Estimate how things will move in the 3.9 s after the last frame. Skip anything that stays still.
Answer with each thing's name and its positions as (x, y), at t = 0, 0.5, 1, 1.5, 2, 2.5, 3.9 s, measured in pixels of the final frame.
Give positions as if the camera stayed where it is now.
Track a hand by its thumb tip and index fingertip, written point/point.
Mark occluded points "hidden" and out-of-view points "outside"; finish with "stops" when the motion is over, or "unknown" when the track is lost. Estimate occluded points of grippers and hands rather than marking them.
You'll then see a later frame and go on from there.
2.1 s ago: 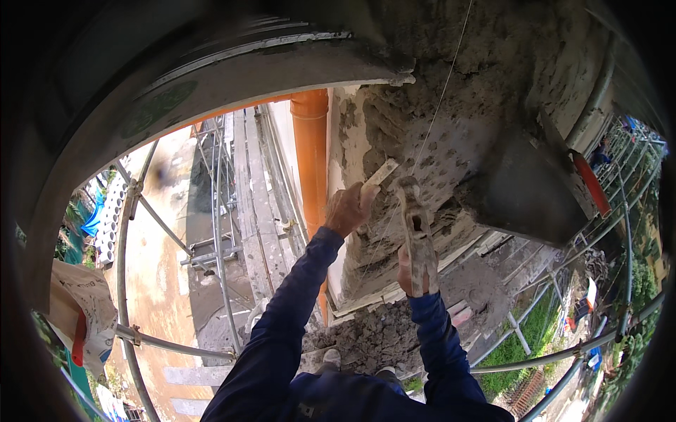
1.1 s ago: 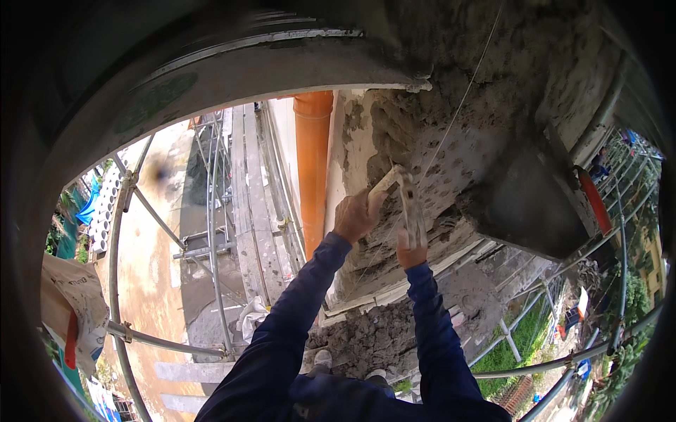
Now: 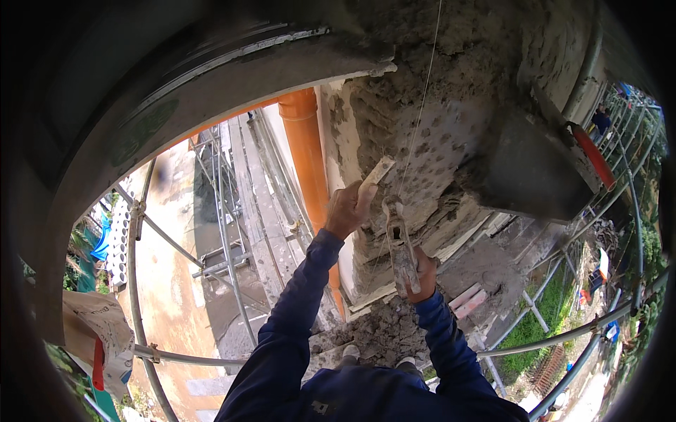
claw hammer: (400, 245) (391, 223) (393, 200) (391, 225) (388, 240) (389, 277) (368, 243)
wooden-handled scraper: (374, 177) (371, 179) (365, 173) (362, 168) (358, 164) (362, 198) (361, 190)
left hand: (372, 186)/(367, 192) (373, 186)/(362, 190) (369, 177)/(357, 182) (360, 176)/(351, 183) (356, 170)/(352, 184) (365, 210)/(361, 213) (356, 199)/(361, 204)
right hand: (394, 266)/(401, 253) (394, 236)/(411, 223) (394, 219)/(410, 223) (385, 250)/(396, 242) (379, 236)/(387, 215) (382, 294)/(387, 285) (370, 271)/(383, 263)

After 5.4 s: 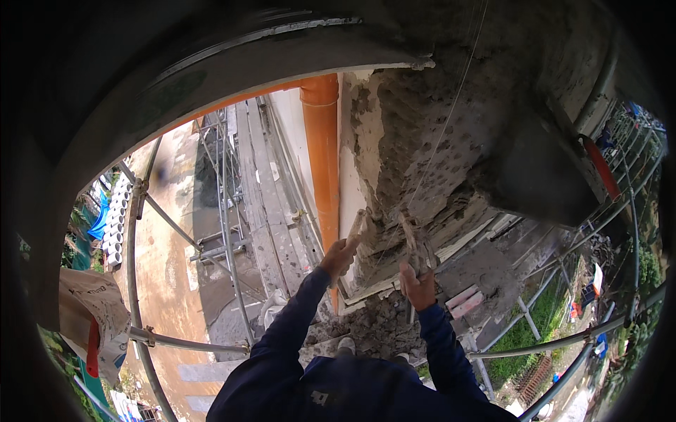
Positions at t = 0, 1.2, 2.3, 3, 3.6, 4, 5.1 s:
claw hammer: (414, 245) (464, 337) (448, 323) (429, 247) (469, 273) (498, 326) (410, 182)
wooden-handled scraper: (354, 232) (315, 325) (323, 340) (386, 170) (386, 166) (376, 164) (382, 164)
left hand: (358, 236)/(352, 254) (319, 336)/(308, 339) (327, 349)/(319, 351) (380, 187)/(370, 189) (378, 183)/(365, 186) (369, 179)/(357, 183) (379, 179)/(367, 185)
right hand: (400, 267)/(401, 273) (457, 337)/(455, 347) (431, 344)/(433, 353) (411, 285)/(418, 284) (417, 268)/(420, 239) (432, 296)/(424, 253) (406, 226)/(411, 225)

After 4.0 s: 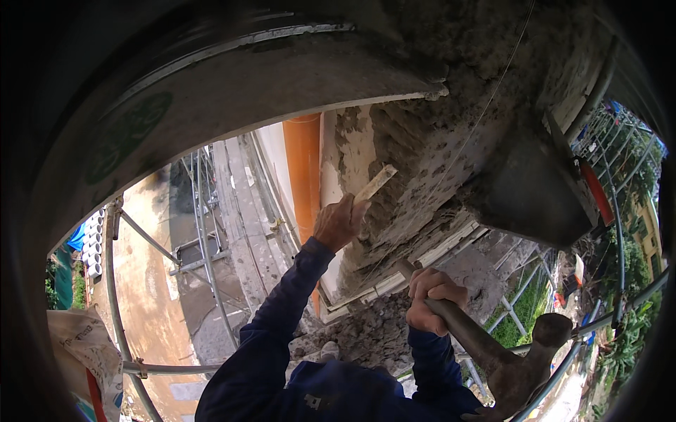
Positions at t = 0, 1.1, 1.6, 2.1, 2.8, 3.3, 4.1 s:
claw hammer: (502, 364) (409, 211) (403, 203) (520, 278) (501, 256) (441, 190) (432, 219)
wooden-handled scraper: (372, 188) (377, 188) (376, 185) (381, 174) (387, 173) (376, 163) (376, 163)
left hand: (365, 205)/(351, 208) (375, 204)/(361, 210) (376, 198)/(363, 206) (377, 191)/(363, 202) (376, 191)/(361, 199) (370, 182)/(359, 193) (367, 178)/(358, 194)
right hand: (439, 339)/(430, 295) (406, 259)/(409, 254) (395, 247)/(403, 248) (456, 303)/(440, 271) (437, 279)/(429, 254) (417, 246)/(414, 241) (395, 242)/(400, 229)

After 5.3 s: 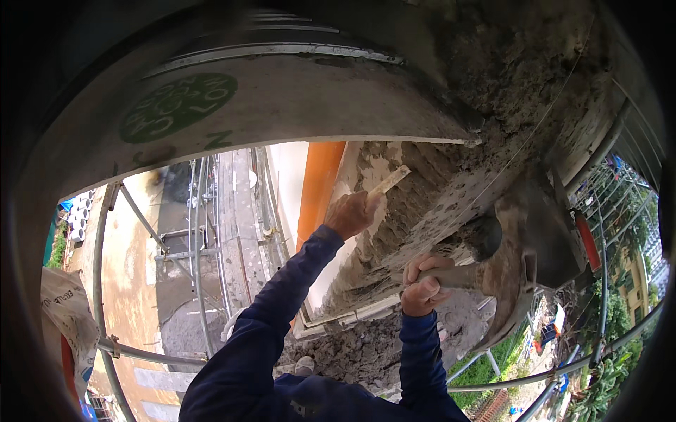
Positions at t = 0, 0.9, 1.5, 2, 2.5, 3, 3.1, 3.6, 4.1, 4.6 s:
claw hammer: (491, 274) (485, 246) (457, 262) (480, 352) (475, 339) (471, 323) (422, 197) (407, 190) (412, 192) (460, 255)
wooden-handled scraper: (387, 184) (387, 179) (379, 188) (394, 162) (394, 163) (400, 163) (401, 162) (398, 152) (391, 160) (391, 157)
left hand: (380, 197)/(363, 206) (381, 192)/(365, 204) (373, 207)/(354, 215) (388, 174)/(366, 181) (388, 177)/(365, 181) (390, 175)/(365, 184) (398, 173)/(373, 182) (389, 171)/(368, 178) (382, 166)/(361, 173) (379, 167)/(357, 171)
right hand: (419, 265)/(412, 251) (428, 261)/(413, 265) (420, 285)/(407, 279) (434, 300)/(429, 271) (428, 286)/(425, 255) (419, 266)/(410, 256) (400, 222)/(395, 237) (391, 227)/(392, 229) (389, 215)/(389, 228) (414, 287)/(400, 267)

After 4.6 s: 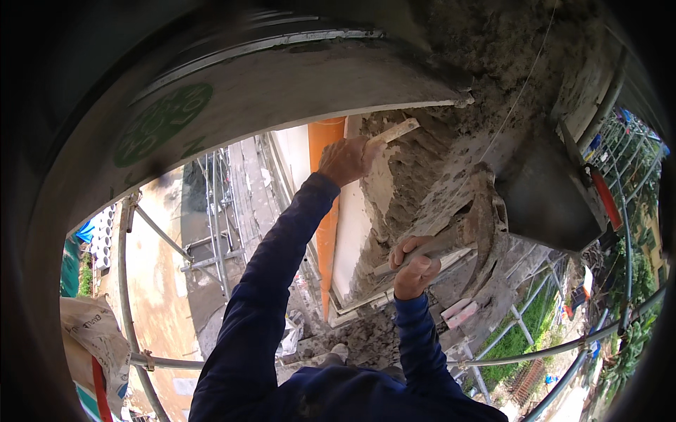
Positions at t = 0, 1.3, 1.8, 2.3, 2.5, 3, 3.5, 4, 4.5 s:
claw hammer: (471, 228) (414, 160) (393, 303) (434, 329) (436, 328) (429, 328) (427, 333) (404, 320) (390, 229)
wooden-handled scraper: (390, 135) (386, 128) (386, 135) (367, 113) (395, 99) (361, 201) (360, 198) (376, 135) (372, 136)
left hand: (379, 147)/(359, 155) (380, 138)/(360, 149) (379, 146)/(374, 153) (393, 120)/(392, 111) (393, 110)/(391, 90) (356, 208)/(350, 198) (358, 216)/(351, 218) (371, 150)/(360, 154) (365, 145)/(350, 146)
right hand: (425, 266)/(411, 247) (395, 196)/(392, 211) (380, 319)/(384, 320) (419, 337)/(420, 348) (421, 339)/(422, 352) (412, 341)/(413, 352) (409, 344)/(410, 355) (388, 340)/(390, 342) (380, 251)/(384, 242)

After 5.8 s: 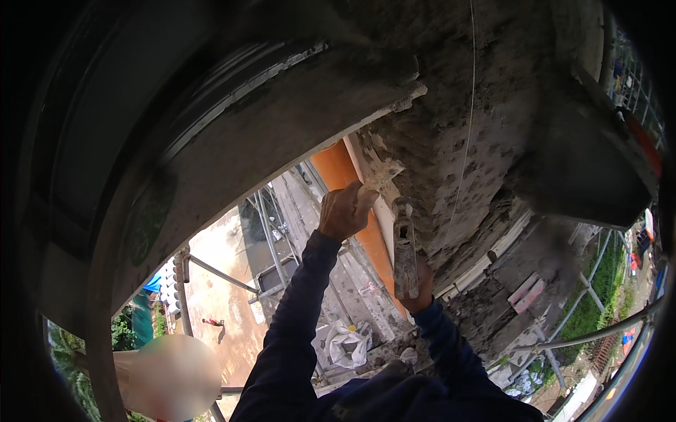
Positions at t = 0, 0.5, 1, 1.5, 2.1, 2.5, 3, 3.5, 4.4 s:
claw hammer: (405, 245) (402, 204) (401, 201) (398, 211) (400, 321) (408, 296) (410, 278) (404, 185) (394, 198)
wooden-handled scraper: (378, 180) (374, 162) (371, 172) (367, 174) (366, 170) (369, 170) (375, 167) (380, 163) (367, 166)
left hand: (374, 192)/(360, 199) (374, 184)/(360, 189) (369, 187)/(353, 193) (365, 182)/(351, 186) (366, 181)/(354, 185) (368, 181)/(357, 185) (368, 179)/(357, 185) (376, 175)/(364, 184) (367, 177)/(357, 186)
right hand: (395, 273)/(397, 261) (394, 240)/(401, 237) (394, 240)/(398, 237) (391, 247)/(396, 246) (378, 283)/(391, 264) (382, 270)/(392, 255) (384, 251)/(386, 235) (390, 220)/(389, 220) (388, 228)/(390, 241)

